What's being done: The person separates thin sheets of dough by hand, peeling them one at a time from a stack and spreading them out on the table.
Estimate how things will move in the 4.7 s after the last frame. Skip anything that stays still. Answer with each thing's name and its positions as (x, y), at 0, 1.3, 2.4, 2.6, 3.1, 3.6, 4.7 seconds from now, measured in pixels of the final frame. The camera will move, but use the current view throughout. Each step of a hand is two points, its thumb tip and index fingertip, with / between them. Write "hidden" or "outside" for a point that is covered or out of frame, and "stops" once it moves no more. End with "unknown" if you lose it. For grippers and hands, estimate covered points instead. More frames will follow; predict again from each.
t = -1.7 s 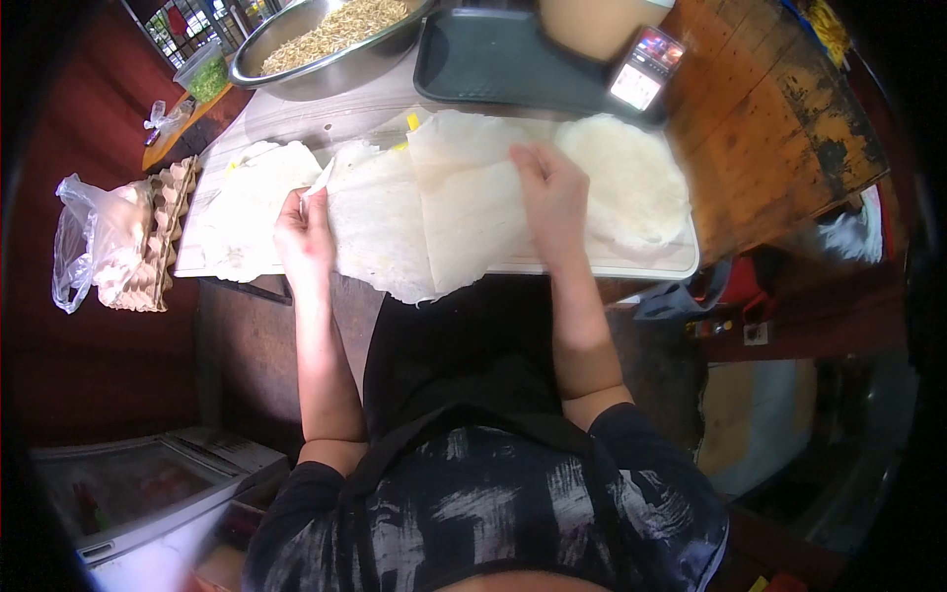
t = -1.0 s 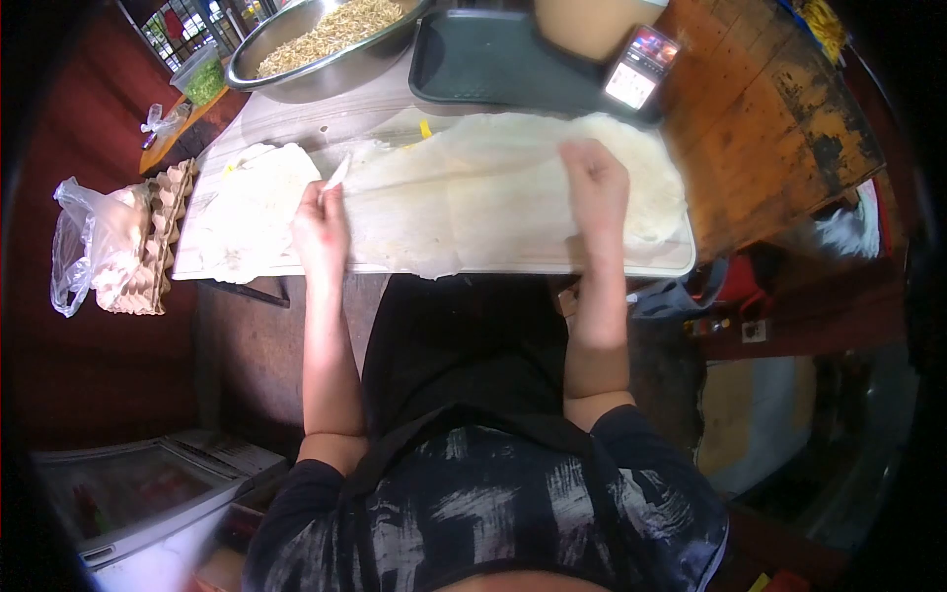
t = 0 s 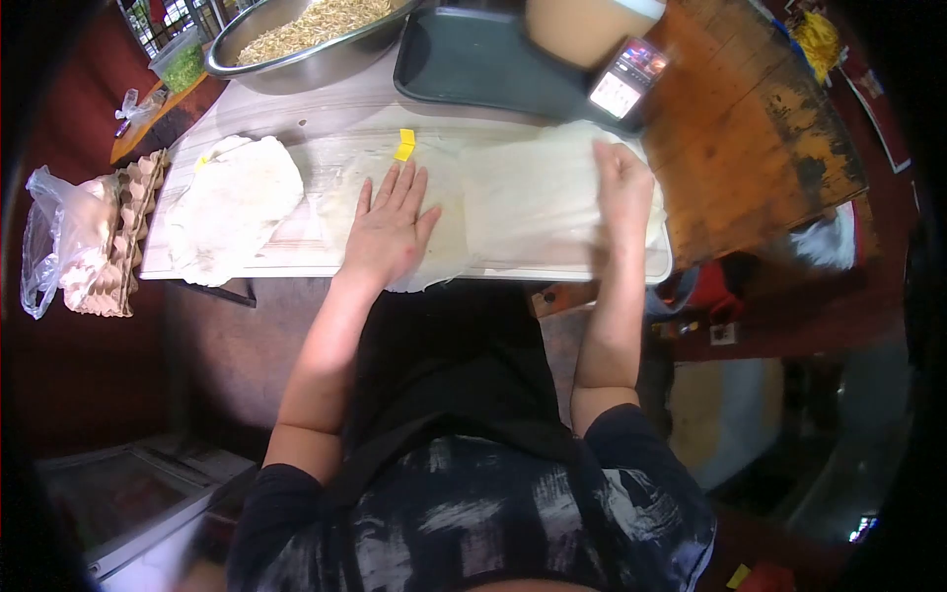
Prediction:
thin round dough sheet: (545, 195) (601, 187) stops
thin round dough sheet: (392, 207) (392, 207) (403, 216) (410, 218) (397, 208) (401, 208) (410, 206)
small yellow label: (405, 144) (405, 144) (403, 148) (401, 129) (392, 132) (393, 123) (404, 129)
right hand: (599, 141)/(599, 154) (651, 170)/(665, 155) (422, 135)/(420, 131) (417, 120)/(414, 110) (389, 151)/(395, 134) (406, 129)/(408, 127) (417, 128)/(422, 124)

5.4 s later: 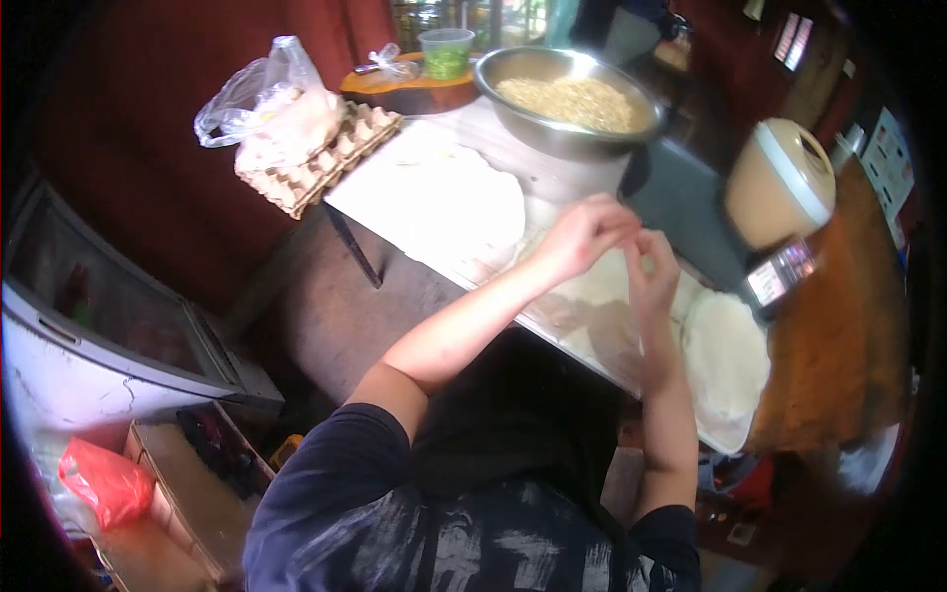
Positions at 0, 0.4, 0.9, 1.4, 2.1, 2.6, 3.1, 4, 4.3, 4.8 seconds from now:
thin round dough sheet: (595, 296) (577, 287) (641, 301) (721, 355) (723, 353) (724, 362) stops
stack of dough sheets with yellow label: (448, 203) (448, 203) (448, 203) (448, 203) (452, 209) (602, 306) (596, 307) (599, 303) stops
left hand: (621, 226)/(628, 203) (264, 57)/(252, 55) (438, 172)/(437, 140) (423, 176)/(416, 162) (406, 151)/(391, 144) (560, 253)/(553, 248) (557, 288)/(556, 264) (590, 347)/(588, 338) (597, 336)/(594, 331) (601, 346)/(604, 321)
right hand: (628, 240)/(630, 234) (567, 365)/(571, 329) (662, 282)/(668, 292) (755, 359)/(761, 361) (759, 339)/(772, 328) (605, 377)/(622, 353) (604, 366)/(608, 359) (604, 355)/(611, 352) (604, 352)/(612, 349) (611, 344)/(619, 344)

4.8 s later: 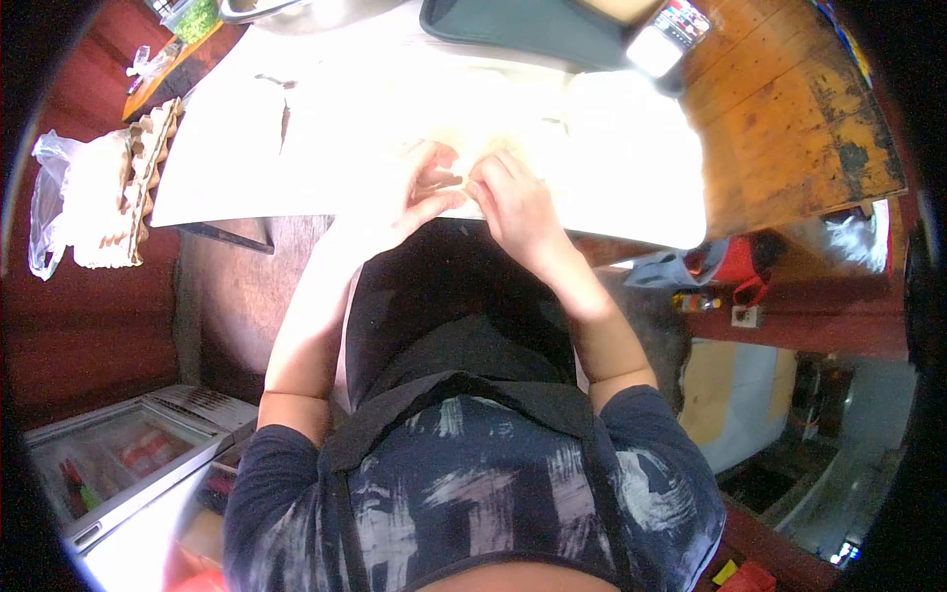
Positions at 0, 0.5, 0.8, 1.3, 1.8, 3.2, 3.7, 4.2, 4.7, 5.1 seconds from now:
stack of dough sheets with yellow label: (445, 139) (445, 141) (444, 144) (445, 145) (442, 145) (436, 148) (412, 151) (418, 135) (411, 140) (357, 136)
thin layered dough sheet: hidden hidden hidden (446, 164) (442, 160) (440, 120) (456, 102) (539, 83) (554, 108) (621, 114)
left hand: (458, 191)/(449, 160) (432, 215)/(430, 155) (431, 215)/(418, 169) (427, 190)/(404, 176) (405, 202)/(396, 191) (387, 171)/(382, 137) (351, 144)/(332, 123) (354, 131)/(332, 112) (340, 128)/(316, 111) (291, 121)/(267, 106)
right hand: (472, 183)/(482, 178) (477, 186)/(484, 178) (459, 197)/(455, 183) (429, 180)/(421, 167) (442, 168)/(436, 161) (473, 120)/(455, 91) (522, 94)/(521, 75) (603, 76)/(605, 81) (645, 88)/(644, 83) (671, 50)/(675, 40)

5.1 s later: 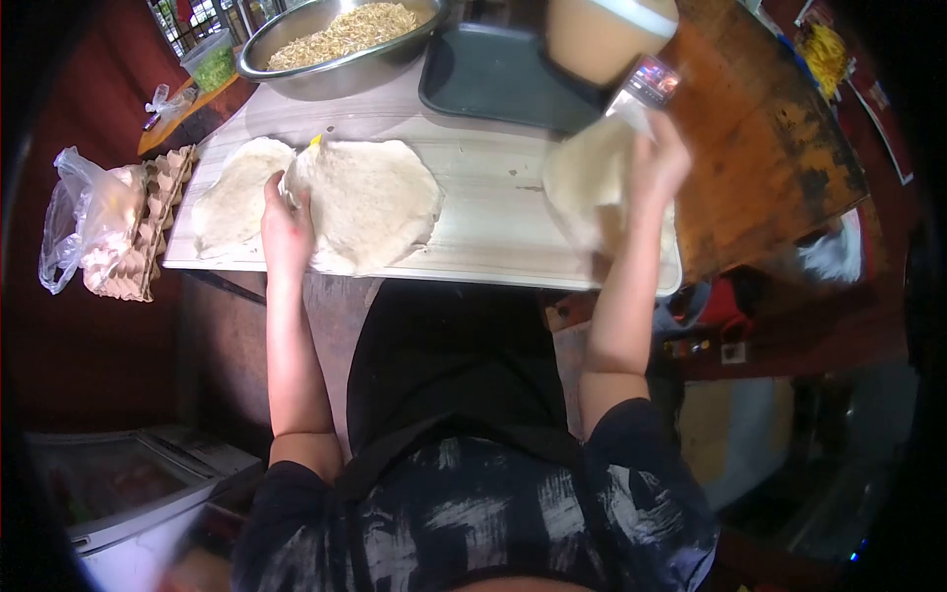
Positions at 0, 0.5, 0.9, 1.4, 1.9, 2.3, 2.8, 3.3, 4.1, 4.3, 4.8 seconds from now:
thin layered dough sheet: (595, 181) (435, 219) (438, 222) (439, 225) (439, 229) (437, 223) (438, 224) (454, 240) (503, 217) (503, 214) (506, 233)
left hand: (305, 186)/(283, 169) (365, 205)/(401, 207) (364, 255)/(381, 250) (405, 282)/(402, 257) (402, 268)/(393, 247) (401, 259)/(387, 246) (399, 263)/(389, 249) (453, 246)/(452, 236) (492, 206)/(502, 186) (481, 204)/(493, 183) (499, 209)/(509, 179)
right hand: (637, 116)/(641, 107) (466, 257)/(449, 233) (413, 297)/(410, 261) (426, 281)/(422, 271) (431, 256)/(434, 250) (425, 234)/(430, 230) (463, 200)/(466, 195) (460, 260)/(467, 239) (540, 224)/(544, 206) (547, 219)/(553, 202) (535, 205)/(537, 198)

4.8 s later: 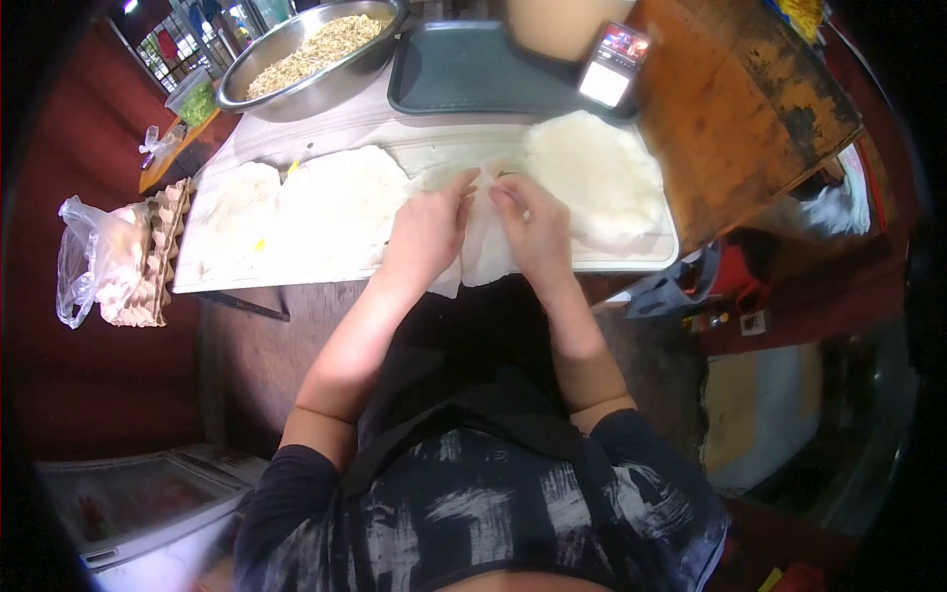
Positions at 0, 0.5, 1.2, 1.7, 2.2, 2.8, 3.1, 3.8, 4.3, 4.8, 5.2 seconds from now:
thin layered dough sheet: (473, 222) (473, 219) (440, 203) (432, 231) (432, 228) (435, 223) (435, 222) (430, 228) (429, 230) (428, 229) (432, 235)
left hand: (464, 199)/(471, 168) (439, 190)/(447, 165) (398, 200)/(368, 137) (380, 211)/(362, 175) (393, 198)/(380, 189) (386, 196)/(377, 190) (388, 192)/(381, 192) (396, 195)/(384, 180) (391, 186)/(387, 181) (403, 197)/(386, 183) (391, 201)/(385, 190)
right hand: (497, 189)/(500, 182) (515, 187)/(518, 185) (404, 193)/(400, 179) (407, 193)/(401, 175) (404, 197)/(406, 182) (401, 200)/(402, 184) (407, 195)/(409, 181) (412, 192)/(417, 184) (407, 198)/(416, 192) (416, 189)/(416, 188) (411, 194)/(409, 189)

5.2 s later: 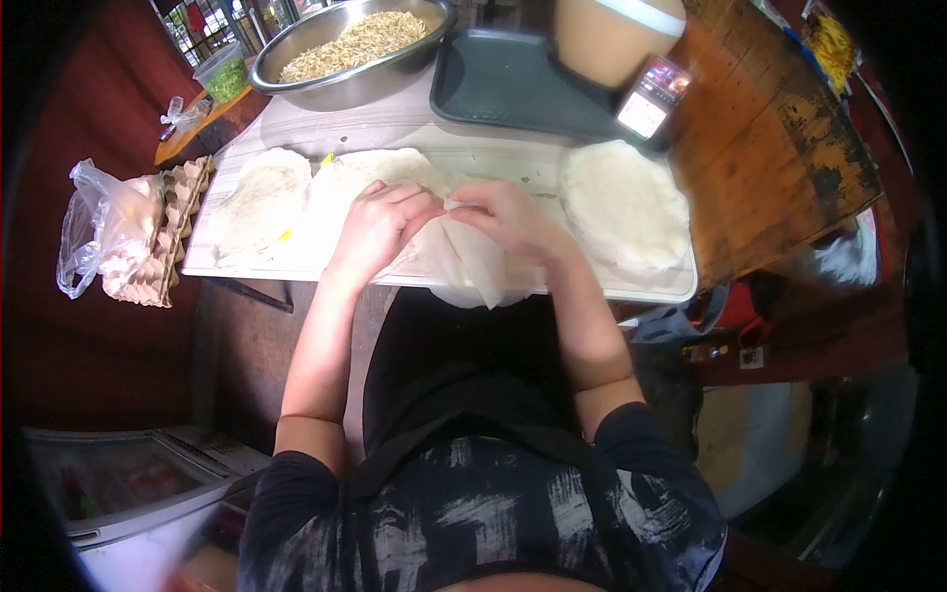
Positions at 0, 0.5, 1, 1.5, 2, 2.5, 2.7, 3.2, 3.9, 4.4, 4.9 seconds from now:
thin layered dough sheet: (475, 250) (475, 248) (480, 243) (478, 248) (467, 233) (460, 224) (460, 226) (464, 234) (468, 222) (453, 249) (450, 236)
left hand: (437, 211)/(432, 199) (426, 200)/(420, 198) (416, 200)/(407, 202) (440, 190)/(431, 208) (413, 177)/(408, 203) (395, 172)/(393, 200) (401, 171)/(408, 198) (416, 172)/(422, 197) (408, 170)/(412, 188) (416, 177)/(410, 174) (398, 190)/(398, 187)
right hand: (458, 206)/(454, 200) (456, 206)/(461, 205) (480, 196)/(484, 197) (457, 200)/(458, 204) (483, 181)/(477, 193) (502, 179)/(502, 192) (475, 177)/(477, 186) (487, 159)/(483, 174) (515, 153)/(512, 159) (444, 194)/(449, 193) (484, 183)/(485, 182)

